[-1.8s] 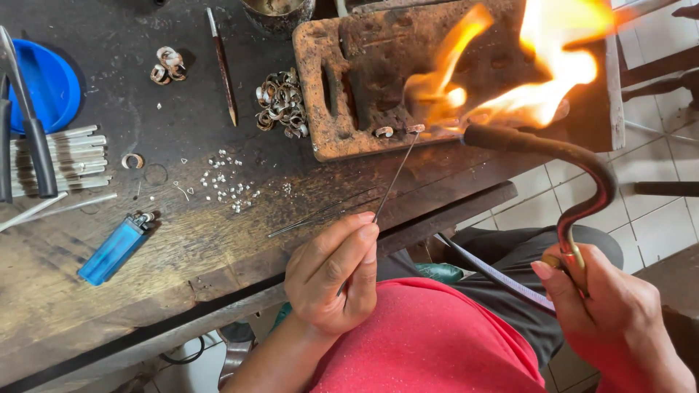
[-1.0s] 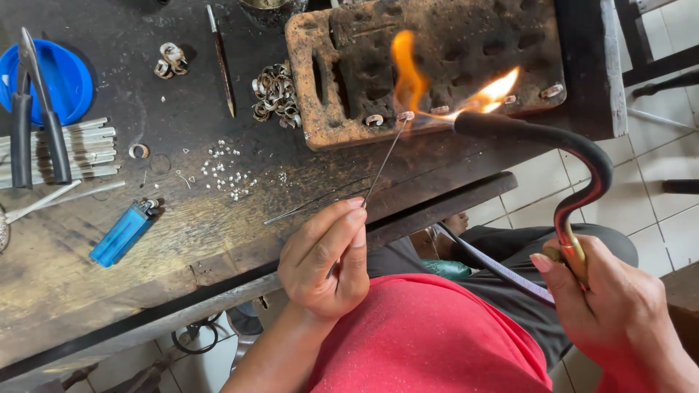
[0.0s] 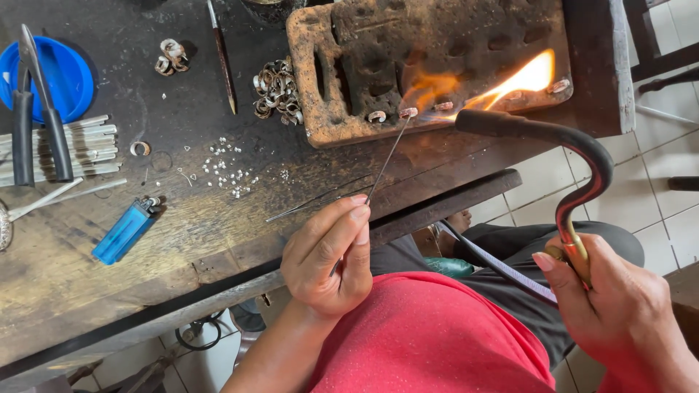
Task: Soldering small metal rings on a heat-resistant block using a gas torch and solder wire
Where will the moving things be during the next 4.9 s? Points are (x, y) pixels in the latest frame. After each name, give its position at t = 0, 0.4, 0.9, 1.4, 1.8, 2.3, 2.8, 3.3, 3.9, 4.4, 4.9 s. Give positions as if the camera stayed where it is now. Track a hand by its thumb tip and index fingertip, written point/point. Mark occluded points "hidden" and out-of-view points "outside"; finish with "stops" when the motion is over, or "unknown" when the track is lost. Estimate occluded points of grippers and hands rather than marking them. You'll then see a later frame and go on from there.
gas torch with curved neck: (600, 180) (607, 178) (613, 177) (643, 176) (683, 184) (633, 107) (604, 98) (576, 129) (655, 121) (659, 125) (659, 127)
thin metal solder wire: (388, 159) (388, 160) (387, 158) (385, 158) (383, 159) (365, 138) (353, 147) (380, 166) (392, 167) (411, 152) (403, 147)
small metal ring: (408, 112) (408, 112) (408, 112) (408, 112) (408, 112) (408, 112) (408, 112) (408, 112) (408, 112) (427, 104) (454, 103)
left hand: (360, 225)/(364, 211) (361, 227)/(365, 213) (360, 224)/(364, 210) (358, 226)/(362, 211) (350, 228)/(353, 214) (339, 223)/(339, 203) (329, 218)/(324, 204) (342, 232)/(346, 219) (364, 230)/(366, 216) (384, 212)/(387, 200) (366, 216)/(370, 200)
right hand: (551, 263)/(561, 259) (553, 261)/(561, 255) (551, 260)/(561, 253) (559, 255)/(568, 251) (565, 243)/(567, 248) (560, 202)/(563, 196) (567, 192)/(569, 184) (545, 226)/(550, 220) (556, 230)/(564, 230) (567, 232)/(574, 231) (569, 233)/(574, 228)

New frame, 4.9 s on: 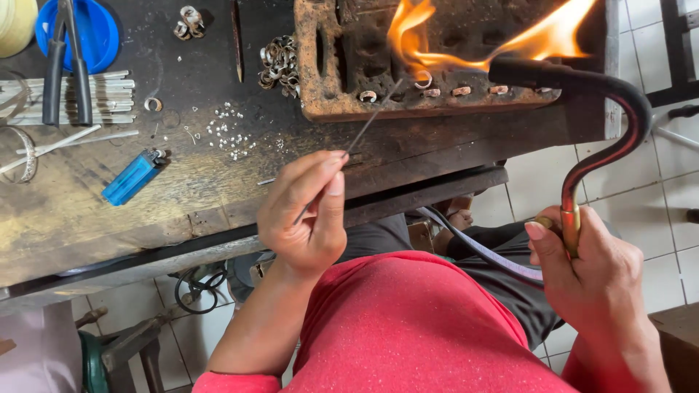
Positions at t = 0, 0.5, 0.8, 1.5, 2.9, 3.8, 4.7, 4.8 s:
gas torch with curved neck: (636, 133) (558, 130) (552, 129) (531, 142) (538, 143) (549, 143) stops
thin metal solder wire: (374, 117) (329, 128) (322, 125) (327, 130) (330, 129) (326, 128) (325, 124) (327, 122)
left hand: (334, 177)/(339, 162) (299, 188)/(301, 174) (294, 186)/(296, 173) (300, 185)/(302, 172) (300, 184)/(302, 170) (297, 184)/(300, 170) stops
right hand: (539, 229)/(546, 225) (516, 231)/(530, 232) (516, 234)/(533, 236) (511, 241)/(533, 246) (509, 241)/(534, 251) stops

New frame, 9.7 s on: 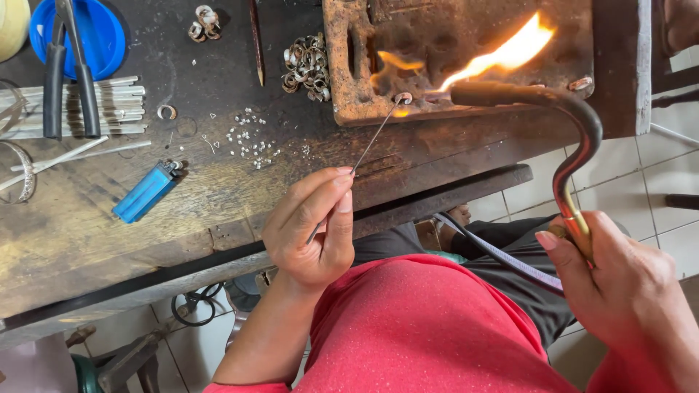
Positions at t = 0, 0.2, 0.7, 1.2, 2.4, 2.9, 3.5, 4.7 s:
gas torch with curved neck: (590, 142) (591, 140) (593, 140) (604, 134) (612, 150) (622, 143) (609, 148) (606, 147)
right hand: (552, 242)/(573, 251) (552, 240)/(573, 251) (551, 241)/(570, 250) (553, 237)/(568, 239) (577, 254)/(590, 256) (577, 247)/(585, 250) (568, 250)/(581, 249) (565, 245)/(575, 244)

